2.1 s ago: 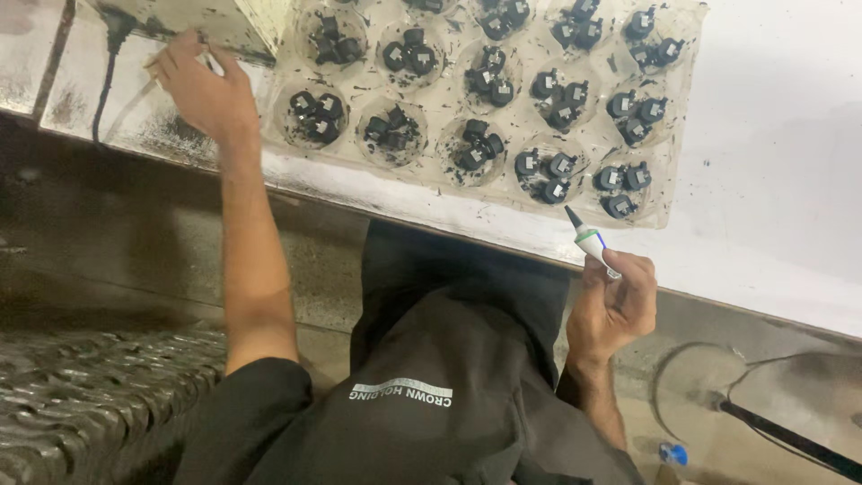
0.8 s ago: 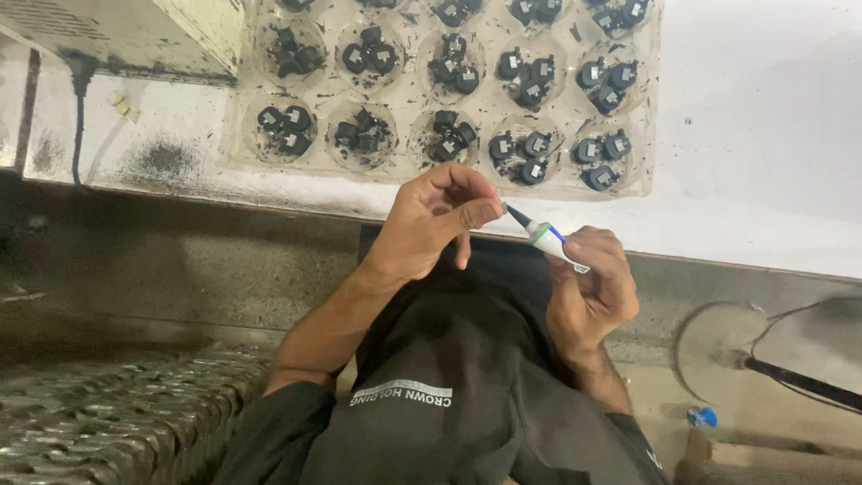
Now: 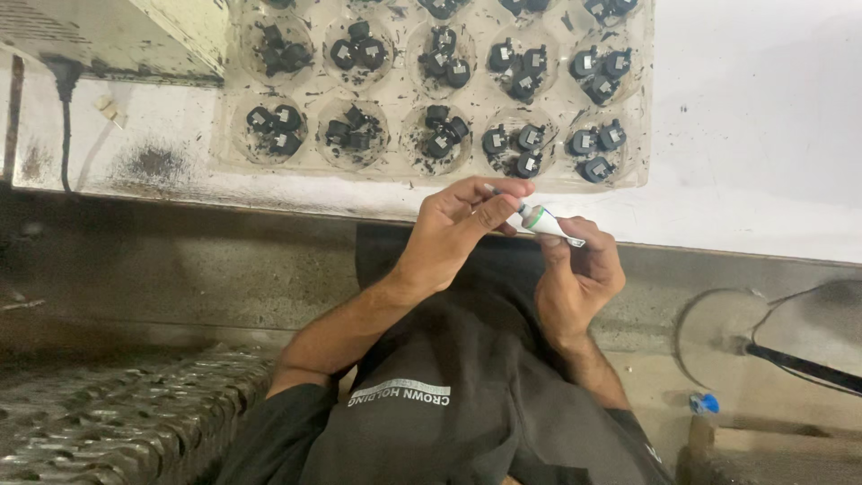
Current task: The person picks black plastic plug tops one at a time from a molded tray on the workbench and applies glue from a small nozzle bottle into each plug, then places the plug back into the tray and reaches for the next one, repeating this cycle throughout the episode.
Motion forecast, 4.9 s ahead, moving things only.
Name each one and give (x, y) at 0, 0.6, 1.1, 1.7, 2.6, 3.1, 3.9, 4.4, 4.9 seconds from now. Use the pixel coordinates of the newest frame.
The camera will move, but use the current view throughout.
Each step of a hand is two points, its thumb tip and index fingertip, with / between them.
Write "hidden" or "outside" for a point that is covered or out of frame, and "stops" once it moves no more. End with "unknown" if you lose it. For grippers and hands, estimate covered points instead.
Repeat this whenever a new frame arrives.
small white glue tube with black nozzle: (540, 221) (460, 289) (470, 333) (458, 359) (437, 383) (442, 415) (409, 418) (422, 428) (428, 421)
small clear nozzle cap: (498, 194) (433, 281) (445, 328) (436, 352) (433, 374) (442, 412) (407, 410) (421, 420) (429, 412)
left hand: (506, 203)/(521, 188) (453, 309)/(455, 279) (466, 349)/(461, 331) (454, 372)/(456, 353) (437, 396)/(440, 379) (436, 423)/(438, 417) (407, 428)/(403, 424) (420, 438)/(418, 435) (424, 432)/(426, 427)
right hand: (553, 236)/(566, 225) (474, 299)/(479, 283) (494, 347)/(498, 327) (472, 368)/(474, 352) (444, 386)/(444, 381) (447, 413)/(447, 406) (418, 421)/(416, 417) (428, 427)/(428, 426) (433, 423)/(433, 423)

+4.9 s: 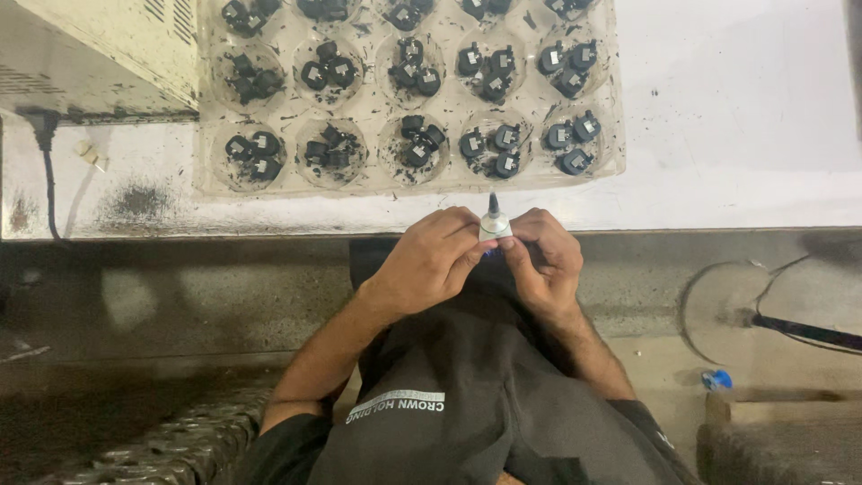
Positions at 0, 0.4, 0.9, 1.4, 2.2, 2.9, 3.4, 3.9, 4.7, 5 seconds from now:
small white glue tube with black nozzle: (494, 228) (465, 179) (460, 149) (490, 157) (496, 141) (482, 152) (509, 161) (511, 157) (521, 159) (534, 168)
small clear nozzle cap: (493, 203) (443, 123) (423, 76) (469, 112) (468, 105) (477, 113) (478, 131) (488, 129) (205, 83) (153, 132)
left hand: (488, 251)/(491, 235) (465, 185)/(465, 163) (460, 156)/(454, 141) (491, 174)/(483, 145) (495, 147)/(490, 115) (485, 163)/(479, 135) (508, 174)/(498, 141) (508, 176)/(502, 146) (220, 92)/(199, 75) (156, 131)/(139, 129)
right hand: (505, 237)/(505, 235) (498, 196)/(502, 177) (493, 203)/(470, 186) (515, 196)/(533, 149) (513, 164)/(511, 146) (517, 190)/(495, 170) (522, 182)/(519, 162) (517, 177)/(515, 144) (528, 172)/(528, 148) (543, 180)/(543, 155)

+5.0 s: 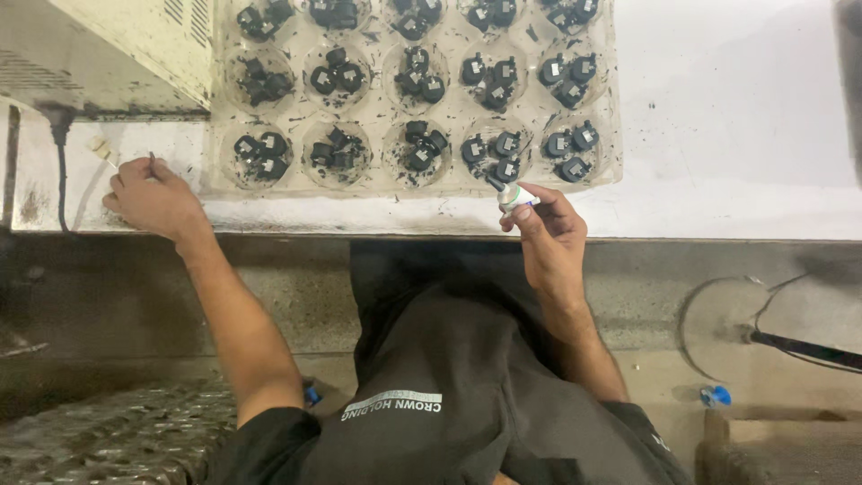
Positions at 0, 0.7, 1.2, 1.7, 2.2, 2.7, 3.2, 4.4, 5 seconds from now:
small white glue tube with black nozzle: (513, 198) (565, 203) (570, 213) (550, 214) (565, 197) (520, 231) stops
small clear nozzle cap: (152, 162) (127, 158) stops
black plastic plug top: (416, 59) hidden hidden (398, 111) (517, 223) (465, 176) (471, 175) (472, 204) (473, 205)
left hand: (155, 157)/(139, 156) (424, 58)/(401, 69) (428, 89)/(413, 74) (421, 115)/(408, 103) (500, 236)/(503, 208) (452, 203)/(460, 155) (459, 201)/(466, 155) (457, 209)/(466, 197) (456, 212)/(466, 202)
right hand: (521, 209)/(521, 186) (575, 214)/(574, 187) (573, 228)/(578, 200) (548, 223)/(566, 202) (564, 219)/(590, 201) (516, 239)/(542, 230) (519, 236)/(548, 229) (519, 238)/(543, 236) (516, 239)/(539, 235)

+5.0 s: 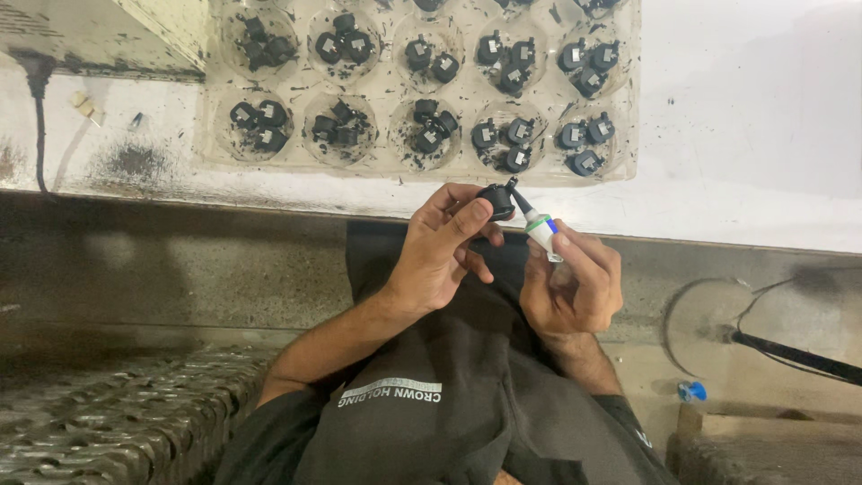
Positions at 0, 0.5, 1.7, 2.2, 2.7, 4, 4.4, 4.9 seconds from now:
small white glue tube with black nozzle: (543, 232) (541, 232) (539, 243) (568, 211) (554, 217) (592, 231) (579, 239) (558, 251)
black plastic plug top: (496, 202) (494, 199) hidden (430, 105) stops
black plastic plug top: (418, 55) (418, 55) (418, 55) (418, 55) (418, 55) hidden (401, 104) (525, 297)
left hand: (478, 207)/(485, 197) (470, 201)/(486, 201) (443, 74)/(435, 66) (566, 374)/(595, 345) outside (419, 97)/(415, 84) (433, 119)/(427, 90) (518, 321)/(524, 279)
right hand: (535, 239)/(560, 237) (535, 239)/(563, 237) (536, 253)/(557, 246) (570, 219)/(587, 209) (555, 231)/(571, 220) (593, 242)/(609, 227) (574, 249)/(595, 232) (554, 265)/(580, 249)

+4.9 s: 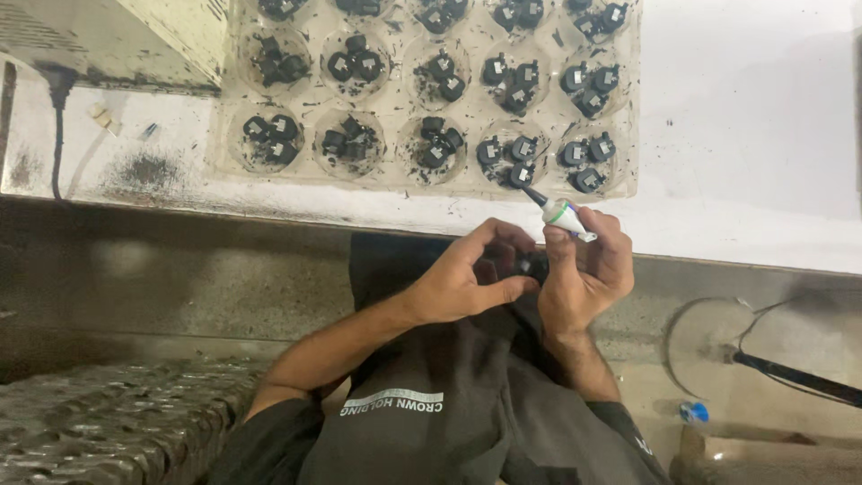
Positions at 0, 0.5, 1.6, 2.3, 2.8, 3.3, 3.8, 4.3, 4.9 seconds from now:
small white glue tube with black nozzle: (562, 216) (529, 239) (517, 240) (528, 251) (525, 253) (520, 256) (526, 252) (554, 255) (579, 254)
black plastic plug top: (528, 267) (470, 186) (470, 192) (481, 225) (481, 232) (478, 235) (461, 198) hidden hidden
left hand: (521, 287)/(528, 246) (463, 210)/(468, 166) (466, 214)/(470, 171) (472, 227)/(475, 224) (476, 232)/(476, 228) (473, 236)/(475, 231) (462, 203)/(460, 180) (422, 113)/(414, 100) (446, 99)/(438, 91)
right hand: (557, 230)/(584, 213) (514, 242)/(547, 244) (506, 246)/(527, 243) (515, 253)/(538, 256) (517, 255)/(536, 259) (513, 261)/(531, 262) (522, 258)/(536, 250) (545, 260)/(565, 254) (573, 263)/(594, 254)

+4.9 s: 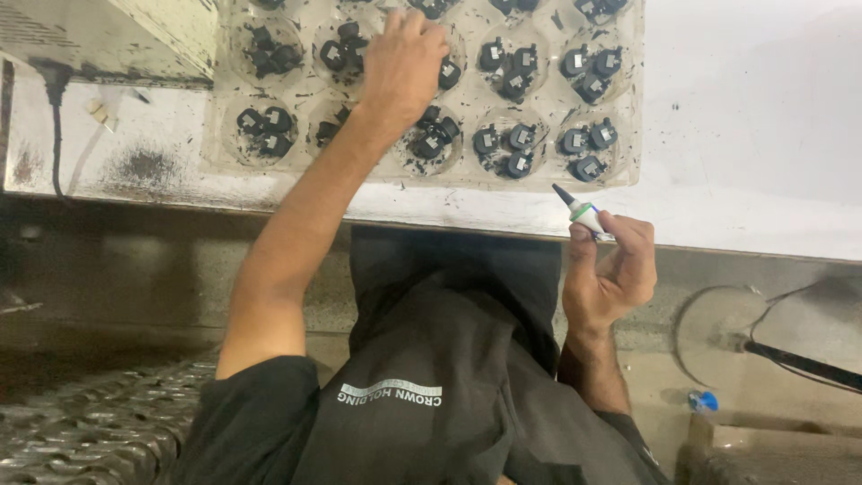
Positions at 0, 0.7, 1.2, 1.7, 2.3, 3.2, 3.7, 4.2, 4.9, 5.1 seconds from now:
small white glue tube with black nozzle: (586, 217) (593, 226) (563, 259) (580, 246) (582, 258) (535, 264) (532, 266) (541, 268) (541, 262) (543, 261)
black plastic plug top: (447, 74) hidden hidden (543, 279) (522, 237) (498, 215) (492, 218) (504, 236) stops
left hand: (445, 55)/(436, 47) (443, 82)/(449, 76) (543, 276)/(538, 263) (527, 277)/(539, 251) (503, 249)/(515, 217) (484, 231)/(489, 192) (479, 233)/(487, 194) (488, 237)/(492, 225) (488, 234)/(490, 233) (489, 233)/(493, 232)
right hand: (579, 227)/(603, 216) (591, 237)/(613, 222) (552, 268)/(579, 267) (572, 258)/(595, 253) (570, 267)/(600, 265) (522, 268)/(544, 271) (521, 273)/(539, 274) (530, 271)/(551, 277) (529, 265)/(546, 269) (531, 263)/(551, 268)

